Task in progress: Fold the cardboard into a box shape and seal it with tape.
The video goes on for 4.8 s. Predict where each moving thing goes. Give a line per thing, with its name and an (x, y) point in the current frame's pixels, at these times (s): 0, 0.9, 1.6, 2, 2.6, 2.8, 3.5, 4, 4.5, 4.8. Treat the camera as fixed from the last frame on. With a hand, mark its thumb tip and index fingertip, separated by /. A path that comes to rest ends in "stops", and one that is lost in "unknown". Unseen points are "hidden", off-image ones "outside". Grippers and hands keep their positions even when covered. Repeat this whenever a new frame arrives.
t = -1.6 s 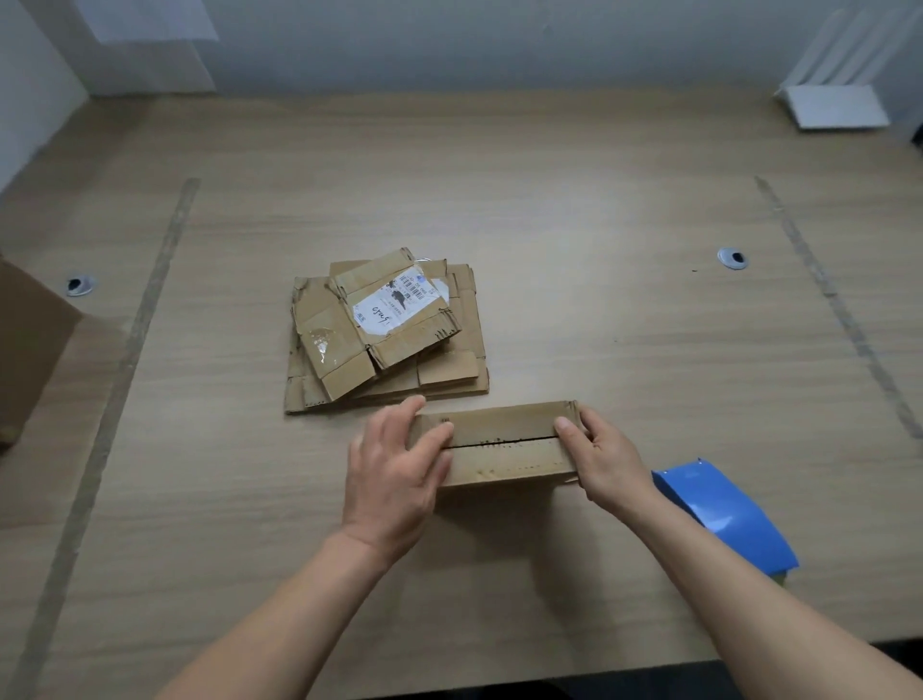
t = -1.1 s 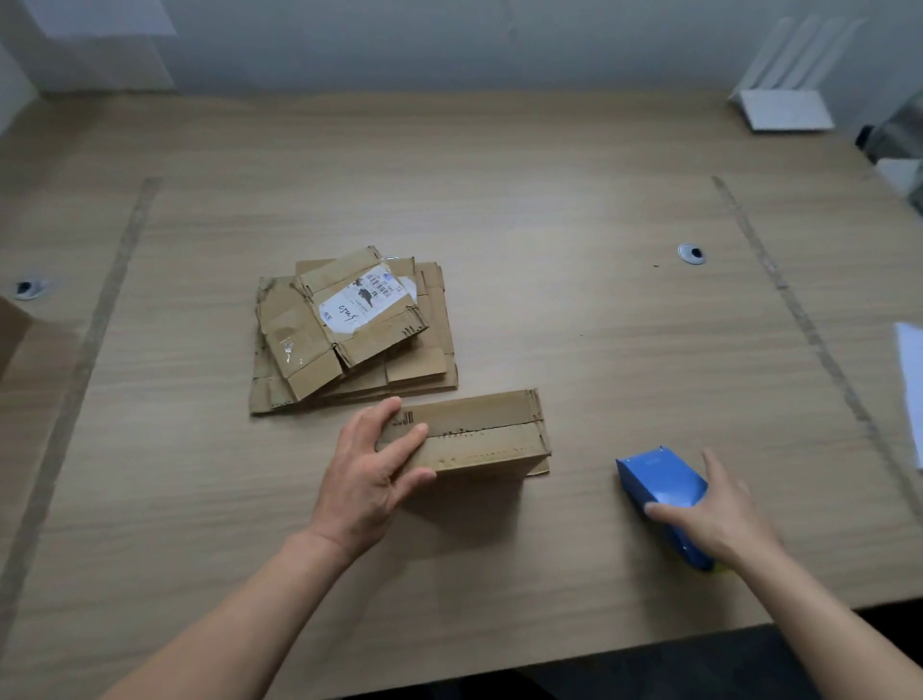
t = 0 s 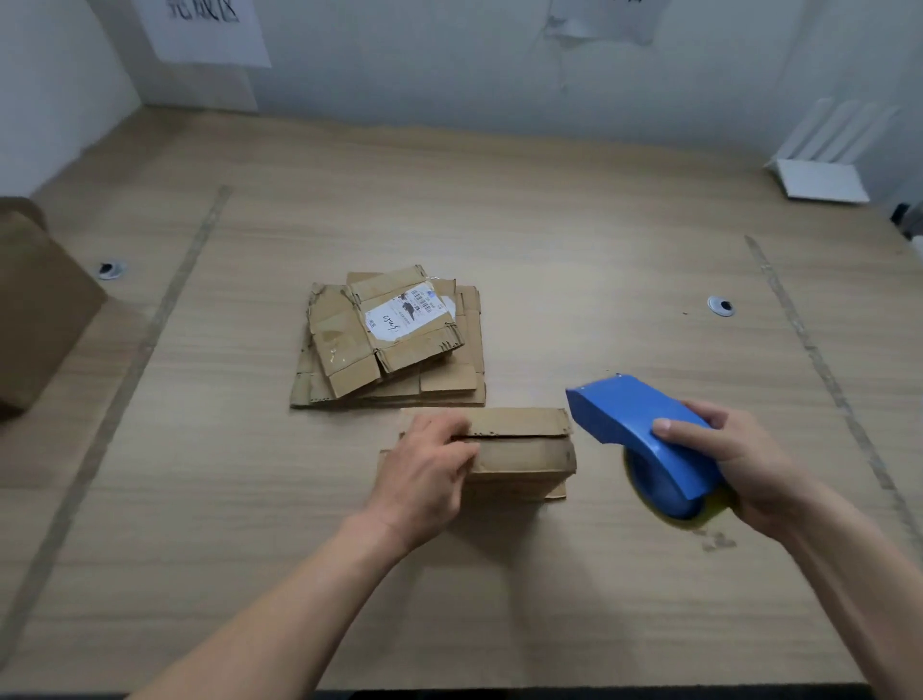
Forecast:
long cardboard box with red print: (487, 452) (465, 448) stops
blue tape dispenser: (652, 445) (463, 368) (465, 354) (462, 351) (481, 368) (508, 375) (518, 400) (516, 411) (519, 414) (527, 416)
left hand: (466, 464)/(473, 460) (433, 369)/(455, 366) (453, 382)/(457, 361) (441, 377)/(453, 363) (424, 391)/(422, 374) (403, 385)/(401, 369) (360, 432)/(359, 430) (356, 495)/(360, 476) (436, 460)/(393, 417) (450, 455)/(405, 395)
right hand: (654, 436)/(637, 420) (495, 367)/(473, 348) (498, 360)/(472, 343) (496, 357)/(467, 342) (512, 381)/(480, 357) (536, 390)/(501, 365) (541, 420)/(506, 388) (529, 433)/(499, 396) stops

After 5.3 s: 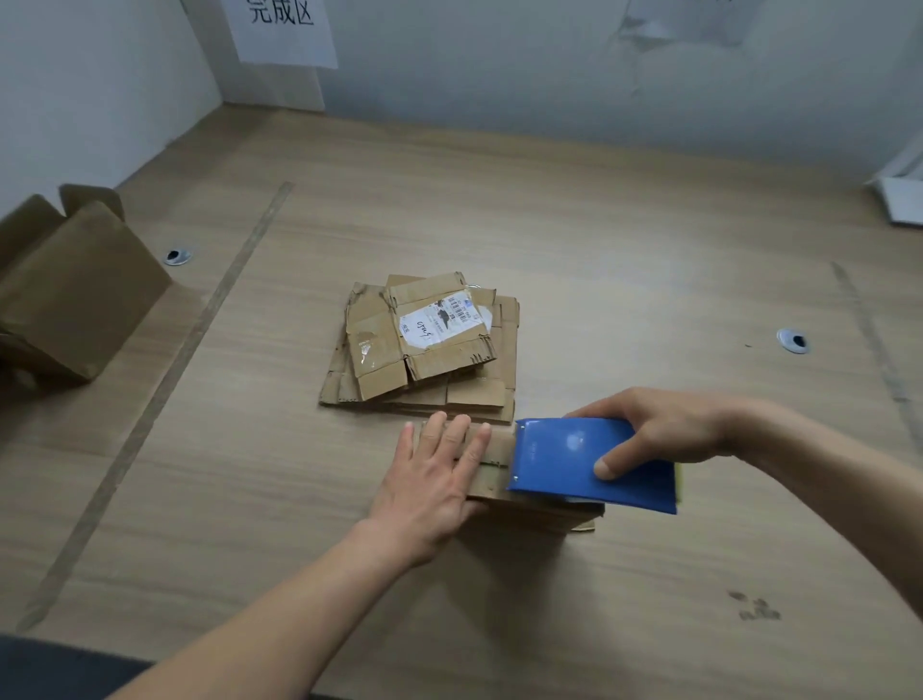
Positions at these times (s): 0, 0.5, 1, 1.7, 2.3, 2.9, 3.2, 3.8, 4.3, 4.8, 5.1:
long cardboard box with red print: (498, 479) (515, 477) (513, 478) (510, 475) (537, 511) (513, 532) stops
blue tape dispenser: (593, 463) (703, 478) (702, 487) (640, 516) (717, 459) (638, 468) (624, 484) (717, 571) (726, 558) (703, 570) (681, 561)
left hand: (488, 491)/(481, 412) (478, 516)/(480, 430) (476, 516)/(479, 431) (483, 521)/(479, 436) (563, 566)/(504, 450) (555, 420)/(591, 441) (555, 463)/(572, 463) (489, 391)/(502, 410) (494, 395)/(505, 413) (511, 422)/(520, 437) (512, 433)/(522, 449)
right hand: (600, 473)/(561, 438) (729, 502)/(666, 465) (703, 500)/(687, 482) (601, 515)/(603, 492) (709, 461)/(685, 425) (660, 477)/(605, 418) (639, 495)/(590, 428) (744, 616)/(679, 528) (716, 544)/(691, 526) (686, 556)/(684, 555) (665, 546)/(663, 546)

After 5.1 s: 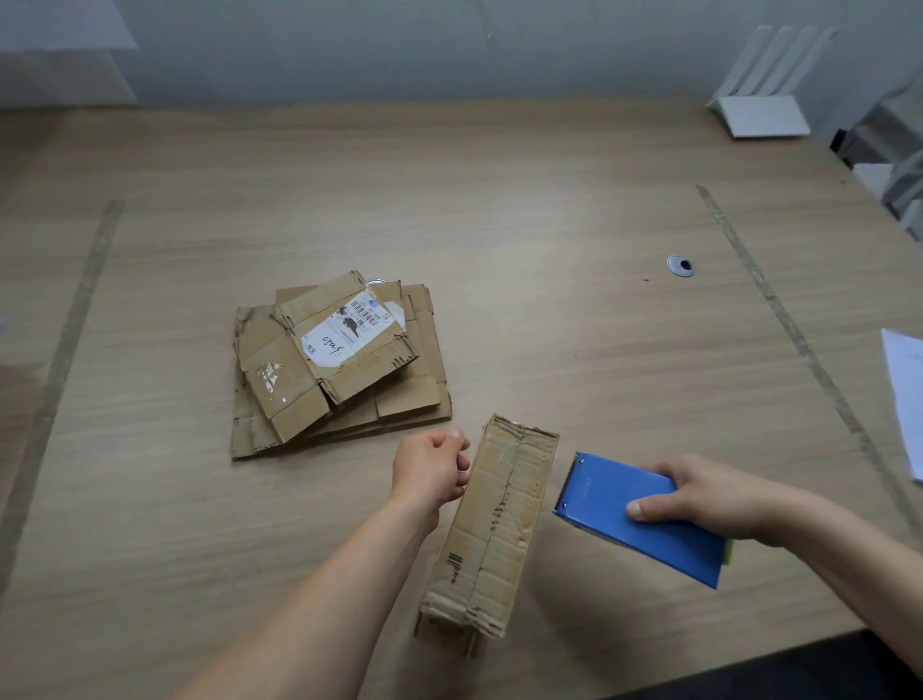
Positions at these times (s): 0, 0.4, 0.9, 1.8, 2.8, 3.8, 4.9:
long cardboard box with red print: (490, 530) (492, 531) (503, 539) (487, 523) (492, 534) (479, 552) (479, 552)
blue tape dispenser: (642, 517) (625, 505) (630, 509) (600, 491) (642, 491) (619, 548) (645, 601)
left hand: (455, 435)/(470, 448) (469, 431)/(460, 468) (494, 434)/(463, 439) (520, 548)/(531, 452) (532, 490)/(511, 417) (534, 497)/(542, 490) (413, 557)/(423, 567)
right hand: (626, 507)/(623, 506) (598, 499)/(603, 496) (595, 502)/(611, 503) (565, 489)/(588, 482) (623, 487)/(629, 482) (638, 555)/(567, 509) (648, 610)/(594, 567)

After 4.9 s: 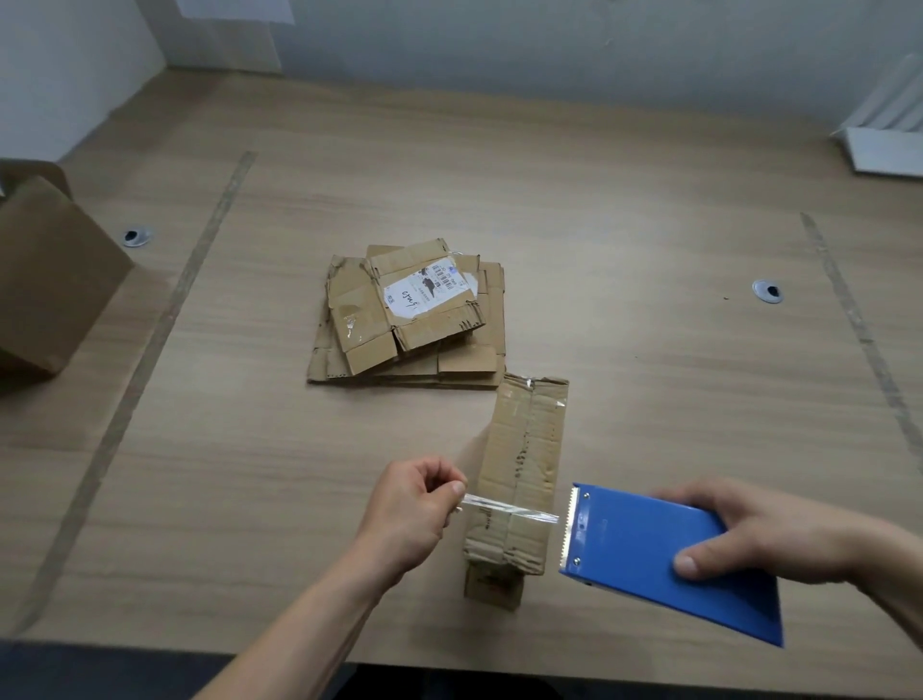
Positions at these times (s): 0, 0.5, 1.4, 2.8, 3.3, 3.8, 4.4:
blue tape dispenser: (671, 559) (691, 567) (646, 555) (651, 531) (674, 542) (684, 559) (696, 549)
left hand: (454, 487)/(463, 493) (432, 485)/(439, 491) (469, 512)/(453, 486) (547, 613)/(554, 531) (558, 615)/(560, 533) (569, 610)/(568, 522) (587, 512)/(545, 422)
right hand: (672, 563)/(625, 523) (687, 575)/(643, 531) (625, 564)/(612, 544) (638, 531)/(643, 498) (669, 536)/(674, 536) (677, 536)/(704, 541) (609, 500)/(621, 448)

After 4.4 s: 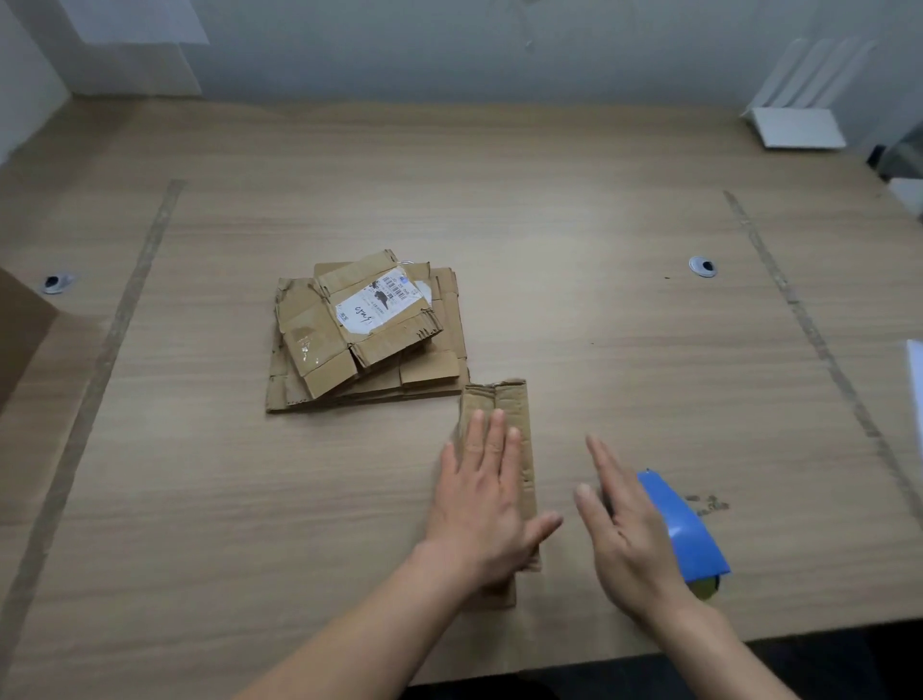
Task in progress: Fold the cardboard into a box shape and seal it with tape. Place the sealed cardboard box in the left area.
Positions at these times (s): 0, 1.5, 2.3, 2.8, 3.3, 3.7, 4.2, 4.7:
long cardboard box with red print: (498, 483) (517, 418) (407, 512) (265, 489) (43, 353) (18, 324) outside outside
left hand: (560, 501)/(510, 420) (391, 382)/(469, 413) (388, 580)/(378, 470) (173, 513)/(192, 509) outside outside outside (327, 402)/(277, 342)
right hand: (578, 487)/(584, 434) (610, 424)/(564, 460) (387, 486)/(411, 477) (238, 479)/(249, 464) (36, 333)/(32, 338) outside/(5, 313) (57, 309)/(105, 299) (420, 360)/(423, 296)

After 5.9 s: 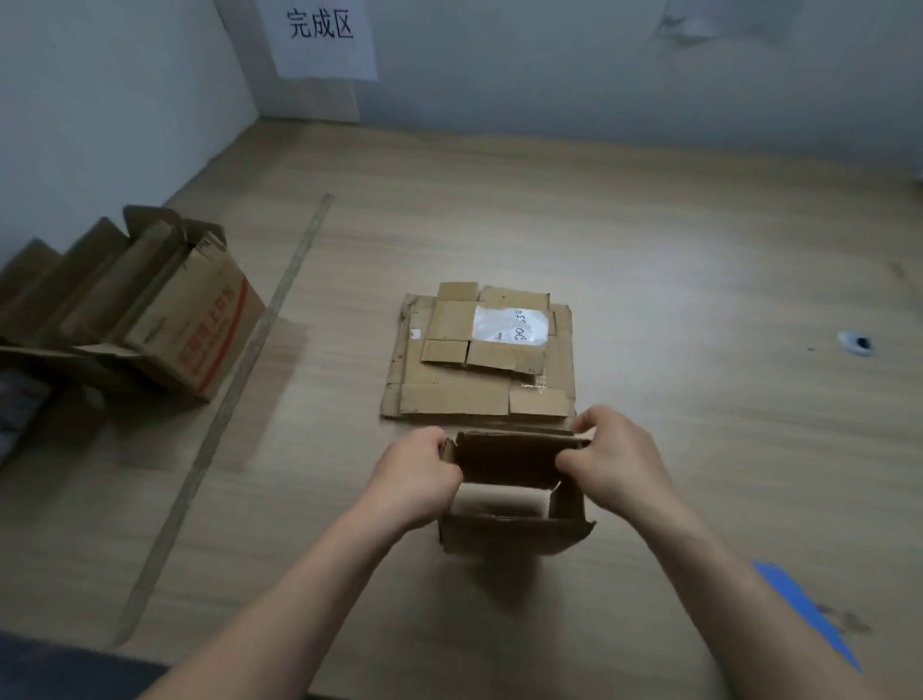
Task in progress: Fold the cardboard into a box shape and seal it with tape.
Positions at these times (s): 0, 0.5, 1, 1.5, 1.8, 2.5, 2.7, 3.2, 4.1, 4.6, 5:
blue tape dispenser: (800, 613) (800, 613) (800, 613) (800, 613) (800, 613) (800, 613) (800, 613) (776, 632) (663, 522) (588, 491) (585, 516)
small cardboard box with white label: (512, 491) (516, 514) (512, 509) (539, 517) (540, 522) (550, 523) (556, 528) (558, 534) (547, 541) (524, 563) (524, 563)
left hand: (448, 468)/(458, 464) (515, 524)/(479, 504) (486, 503)/(489, 449) (511, 543)/(502, 483) (512, 552)/(501, 515) (521, 522)/(521, 475) (520, 521)/(522, 474) (520, 519)/(521, 475) (522, 508)/(544, 483) (527, 475)/(549, 478) (520, 482)/(523, 495)
right hand: (565, 457)/(571, 435) (565, 505)/(575, 468) (557, 542)/(560, 501) (570, 540)/(574, 466) (572, 543)/(567, 481) (586, 511)/(585, 468) (598, 519)/(614, 470) (748, 653)/(815, 607) (682, 570)/(639, 498) (611, 530)/(566, 460) (613, 564)/(561, 471)

